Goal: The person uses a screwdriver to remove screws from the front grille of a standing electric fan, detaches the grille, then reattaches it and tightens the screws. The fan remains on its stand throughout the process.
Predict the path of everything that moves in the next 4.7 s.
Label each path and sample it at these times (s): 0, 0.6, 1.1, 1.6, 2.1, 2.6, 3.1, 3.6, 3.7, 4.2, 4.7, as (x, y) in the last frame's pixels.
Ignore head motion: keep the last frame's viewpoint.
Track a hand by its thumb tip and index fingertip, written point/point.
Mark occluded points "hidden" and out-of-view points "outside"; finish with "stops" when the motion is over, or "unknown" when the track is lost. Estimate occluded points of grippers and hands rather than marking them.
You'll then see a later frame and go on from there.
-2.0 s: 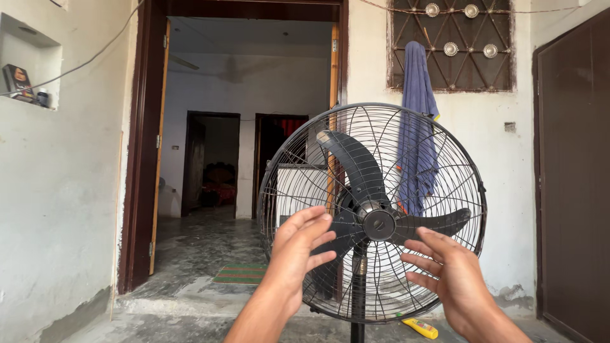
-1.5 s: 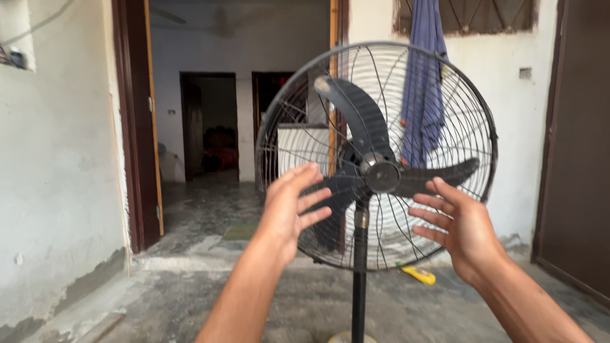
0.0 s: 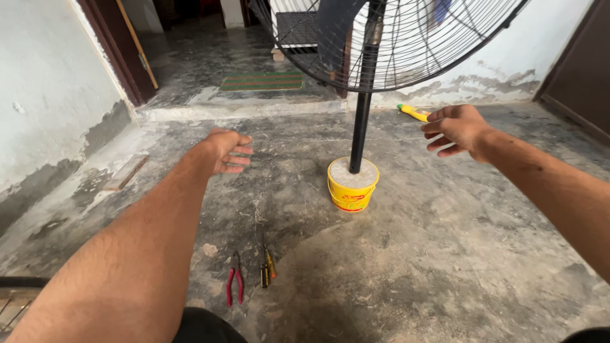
black pedestal fan: (375, 19) (375, 19) (375, 19) (375, 19) (375, 19) (375, 19) (375, 19) (375, 19) (375, 19) (375, 19) outside
left hand: (249, 139)/(249, 142) (247, 138)/(248, 140) (292, 104)/(291, 108) outside/(272, 61) outside/(267, 31) outside/(260, 31) outside/(263, 34) outside/(293, 28) outside/(302, 9) outside (349, 13)/outside
right hand: (427, 129)/(428, 123) (425, 136)/(425, 127) (410, 126)/(412, 126) (497, 13)/(453, 95) outside/(480, 49) outside/(485, 48) outside/(469, 45) outside/(449, 36) outside/(463, 22) outside/(512, 22) (496, 2)/(494, 24)

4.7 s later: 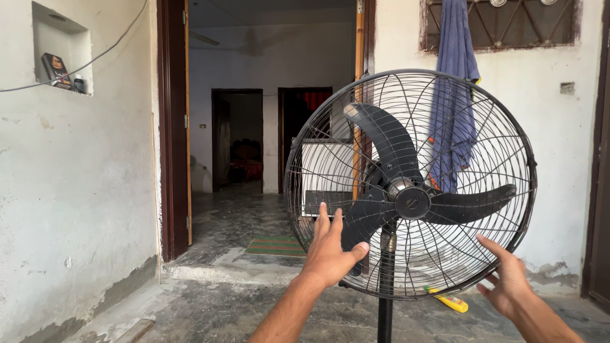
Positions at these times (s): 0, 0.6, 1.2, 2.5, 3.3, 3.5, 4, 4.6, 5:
black pedestal fan: (407, 199) (392, 198) (385, 195) (388, 198) (376, 196) (374, 196) stops
left hand: (367, 247)/(335, 209) (374, 250)/(350, 221) (440, 267)/(407, 227) (416, 260)/(350, 202) (347, 250)/(315, 193) (338, 246)/(309, 193) (340, 247)/(312, 193) stops
right hand: (480, 237)/(485, 247) (494, 271)/(492, 275) (481, 288)/(482, 293) (385, 298)/(402, 304) (371, 305)/(372, 298) (377, 305)/(381, 301) (419, 227)/(444, 222) (413, 203)/(423, 204) (421, 199)/(429, 204)

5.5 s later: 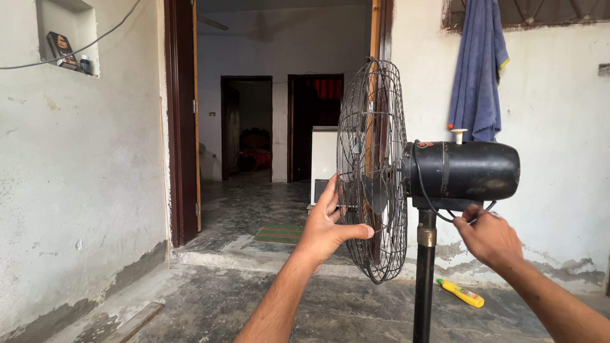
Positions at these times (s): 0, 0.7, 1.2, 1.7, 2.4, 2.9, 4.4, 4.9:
black pedestal fan: (401, 173) (404, 175) (402, 174) (400, 173) (402, 175) (399, 178) (404, 180) (422, 175)
black power cord: (450, 220) (445, 203) (449, 217) (516, 202) (460, 273) (463, 294) stops
left hand: (372, 234)/(334, 174) (373, 237)/(334, 177) (375, 238)/(335, 177) (373, 238)/(334, 177) (375, 237)/(336, 181) (386, 239)/(344, 190) (364, 250)/(339, 244) (376, 240)/(357, 241)
right hand: (460, 217)/(470, 236) (463, 152)/(471, 124) (411, 188)/(417, 185) (599, 172)/(566, 174) (453, 301)/(446, 307) (366, 228)/(411, 214) (534, 220)/(540, 180) (584, 207)/(583, 216)

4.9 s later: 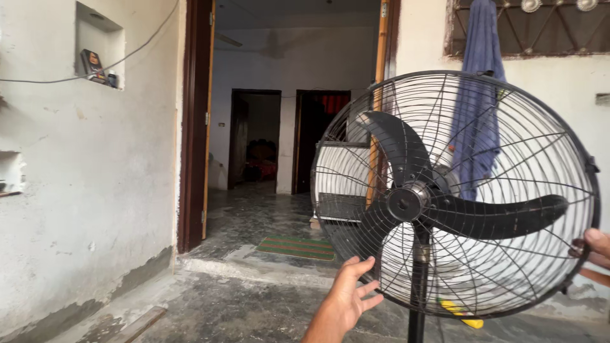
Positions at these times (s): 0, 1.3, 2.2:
black pedestal fan: (419, 198) (421, 203) (432, 205)
left hand: (371, 260)/(354, 260) (369, 248)/(376, 250) (394, 258)/(402, 261)
right hand: (577, 236)/(577, 246) (487, 291)/(494, 243) (479, 304)/(507, 249)

